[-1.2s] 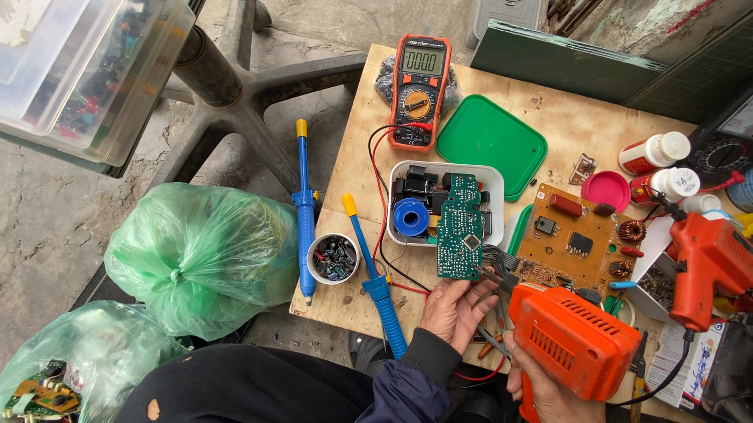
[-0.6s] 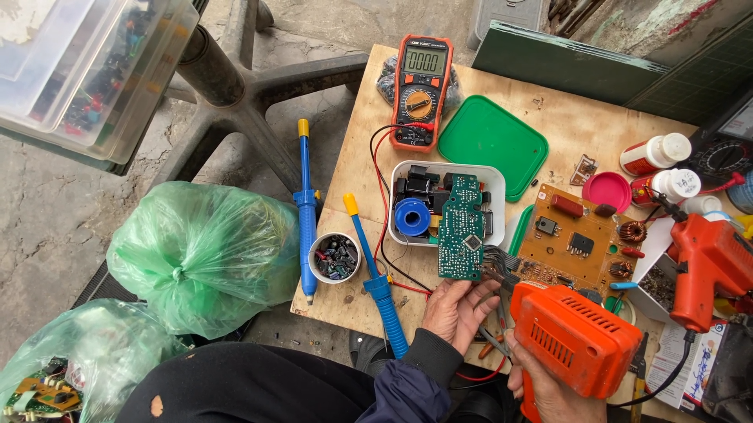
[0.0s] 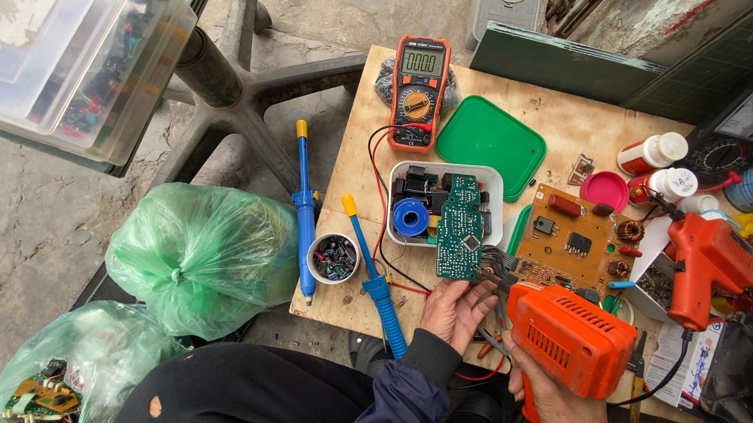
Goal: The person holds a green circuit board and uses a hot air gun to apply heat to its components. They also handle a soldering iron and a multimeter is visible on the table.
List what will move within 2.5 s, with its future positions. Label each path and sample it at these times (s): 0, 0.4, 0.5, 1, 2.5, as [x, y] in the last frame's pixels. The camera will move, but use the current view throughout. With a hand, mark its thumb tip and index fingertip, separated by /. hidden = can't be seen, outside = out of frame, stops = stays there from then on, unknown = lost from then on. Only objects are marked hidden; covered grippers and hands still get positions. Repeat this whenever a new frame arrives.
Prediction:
right hand: [509, 336]/[512, 373] [507, 338]/[510, 358] [507, 339]/[512, 367] [509, 348]/[537, 315] [507, 342]/[504, 354]

